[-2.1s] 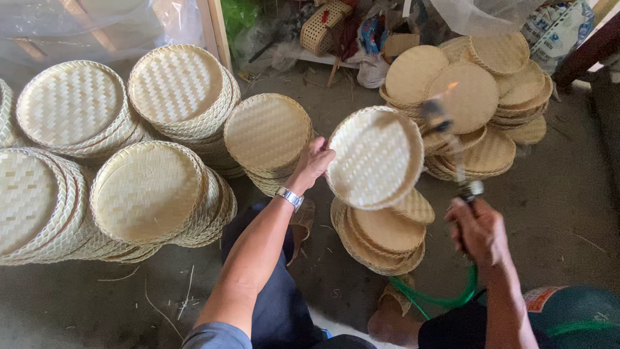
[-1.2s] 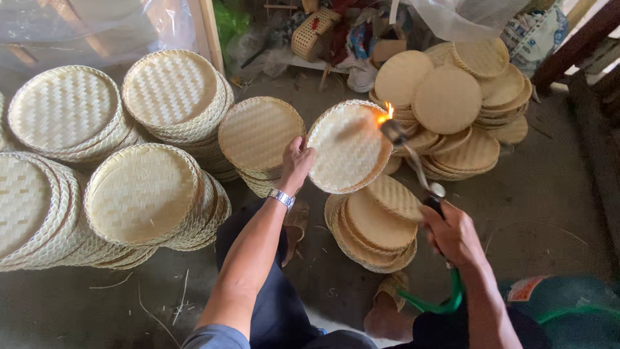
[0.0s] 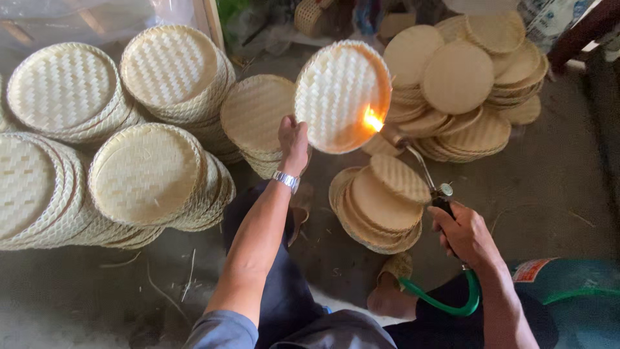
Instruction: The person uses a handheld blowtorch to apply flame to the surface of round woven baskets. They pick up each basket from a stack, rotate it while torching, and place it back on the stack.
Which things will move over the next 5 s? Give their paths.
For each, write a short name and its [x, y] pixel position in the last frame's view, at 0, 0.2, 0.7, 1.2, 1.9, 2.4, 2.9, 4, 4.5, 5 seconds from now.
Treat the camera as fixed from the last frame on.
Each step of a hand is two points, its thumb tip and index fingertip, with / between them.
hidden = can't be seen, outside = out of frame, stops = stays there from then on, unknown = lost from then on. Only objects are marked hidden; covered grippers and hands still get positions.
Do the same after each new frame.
gas blowtorch with green hose: [436, 192] [409, 206] [413, 199] [428, 191] [434, 199] [441, 203] [442, 214] [451, 209] [421, 187] [410, 202]
round woven bamboo basket: [342, 97] [340, 92] [328, 90] [336, 101] [341, 114] [347, 132] [369, 131] [357, 131] [357, 128] [332, 100]
left hand: [304, 124]/[303, 122] [301, 124]/[299, 124] [294, 125]/[292, 123] [295, 127]/[294, 125] [303, 135]/[290, 111] [329, 140]/[323, 122] [351, 141]/[342, 138] [311, 118]/[316, 119] [329, 127]/[333, 122] [301, 113]/[302, 109]
right hand: [434, 208]/[439, 229] [410, 223]/[413, 239] [411, 212]/[415, 231] [427, 206]/[430, 228] [432, 216]/[435, 237] [438, 219]/[440, 240] [440, 234]/[438, 250] [452, 223]/[447, 242] [419, 204]/[420, 224] [412, 220]/[417, 242]

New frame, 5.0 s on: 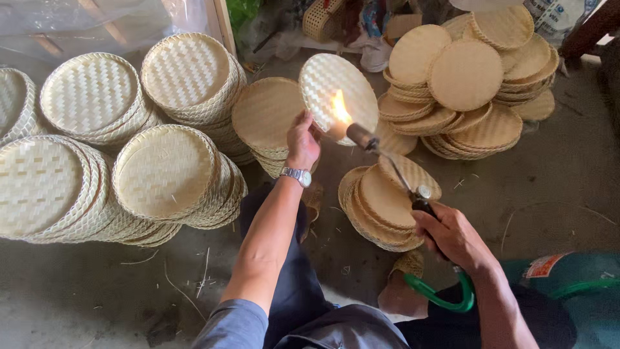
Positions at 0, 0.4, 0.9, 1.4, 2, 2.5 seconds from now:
gas blowtorch with green hose: [415, 194] [435, 194] [452, 197] [470, 190] [472, 191] [449, 165]
round woven bamboo basket: [338, 99] [333, 90] [336, 88] [340, 98] [344, 119] [358, 125]
left hand: [308, 112]/[310, 108] [291, 111]/[294, 105] [281, 107]/[289, 101] [282, 101]/[290, 97] [294, 101]/[299, 105] [323, 110]/[328, 108]
right hand: [417, 211]/[422, 233] [434, 211]/[436, 232] [453, 209]/[455, 234] [472, 207]/[468, 227] [477, 206]/[474, 228] [451, 180]/[451, 203]

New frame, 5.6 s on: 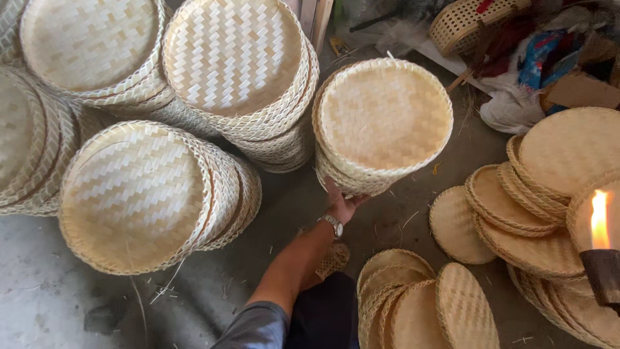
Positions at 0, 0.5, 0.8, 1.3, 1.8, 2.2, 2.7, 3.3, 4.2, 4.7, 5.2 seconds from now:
round woven bamboo basket: [467, 310] [467, 310] [467, 310] [467, 310] [467, 310] [491, 332] [418, 319] [406, 244] [415, 173] [431, 207] [444, 227]
stack of woven baskets: [373, 145] [366, 122] hidden hidden hidden hidden hidden hidden hidden hidden hidden
left hand: [326, 175]/[348, 176] [320, 150]/[340, 151] [365, 177]/[364, 182] [439, 328]/[431, 306] [463, 333]/[440, 312] outside/[509, 348] outside [363, 239]/[362, 222] [319, 204]/[333, 189] [343, 233]/[357, 212] [370, 241]/[375, 220]

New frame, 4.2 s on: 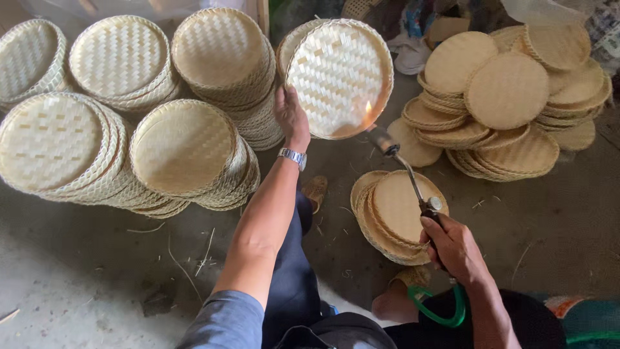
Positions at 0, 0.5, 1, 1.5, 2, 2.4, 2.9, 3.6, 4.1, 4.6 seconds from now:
gas blowtorch with green hose: [426, 206] [447, 197] [465, 194] [461, 190] [450, 180] [425, 172] [442, 212] [476, 171] [506, 174] [480, 176]
round woven bamboo basket: [339, 80] [354, 94] [365, 104] [361, 122] [361, 127] [362, 128] [363, 108] [392, 99] [429, 139] [400, 195]
left hand: [290, 86]/[295, 83] [307, 91]/[310, 84] [321, 92]/[320, 85] [330, 101]/[330, 92] [334, 103]/[328, 93] [336, 103]/[333, 105] [315, 97]/[323, 93] [337, 122]/[341, 114] [359, 134]/[361, 121] [361, 155]/[368, 153]
right hand: [428, 217]/[425, 238] [447, 206]/[444, 229] [462, 204]/[454, 227] [460, 203]/[451, 223] [445, 189]/[438, 211] [425, 187]/[420, 208] [439, 227]/[429, 242] [458, 175]/[455, 181] [468, 182]/[475, 184] [464, 195]/[468, 199]

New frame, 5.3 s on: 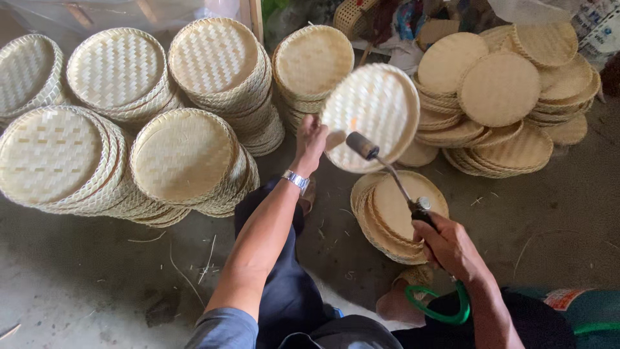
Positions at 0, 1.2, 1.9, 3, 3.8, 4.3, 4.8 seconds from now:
gas blowtorch with green hose: [416, 207] [447, 197] [455, 188] [423, 213] [434, 200] [466, 220] [433, 215]
round woven bamboo basket: [370, 118] [353, 111] [356, 125] [357, 124] [372, 167] [370, 147] [362, 155]
left hand: [326, 125]/[322, 125] [314, 123]/[309, 122] [314, 127]/[313, 120] [319, 129]/[310, 96] [347, 177]/[359, 149] [361, 156]/[352, 155] [347, 152]/[346, 148]
right hand: [419, 220]/[419, 236] [444, 208]/[445, 230] [454, 199]/[448, 219] [427, 227]/[423, 245] [430, 208]/[430, 228] [464, 232]/[459, 251] [438, 229]/[435, 249]

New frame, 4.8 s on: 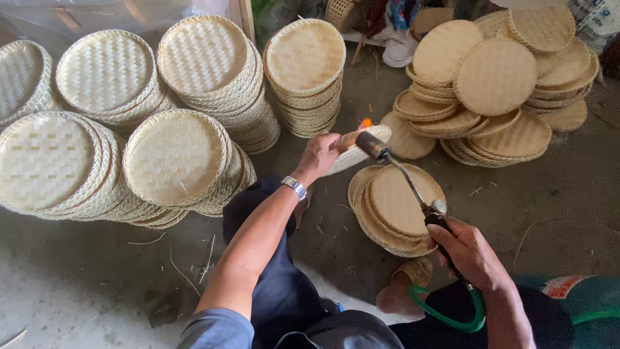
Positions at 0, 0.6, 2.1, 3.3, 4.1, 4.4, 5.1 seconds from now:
gas blowtorch with green hose: [429, 209] [436, 200] [441, 214] [467, 198] [422, 199] [465, 203] [475, 180]
round woven bamboo basket: [356, 150] [359, 143] [336, 98] [344, 141] [355, 137] [354, 123] [305, 36]
left hand: [341, 148]/[340, 144] [325, 124]/[331, 129] [275, 103]/[286, 95] [306, 117]/[313, 117] [322, 120]/[325, 123] [321, 120]/[326, 126] [306, 76]/[315, 72]
right hand: [434, 224]/[432, 244] [435, 214]/[431, 232] [445, 228]/[443, 248] [473, 208]/[463, 230] [434, 215]/[432, 235] [464, 216]/[459, 237] [477, 188]/[470, 205]

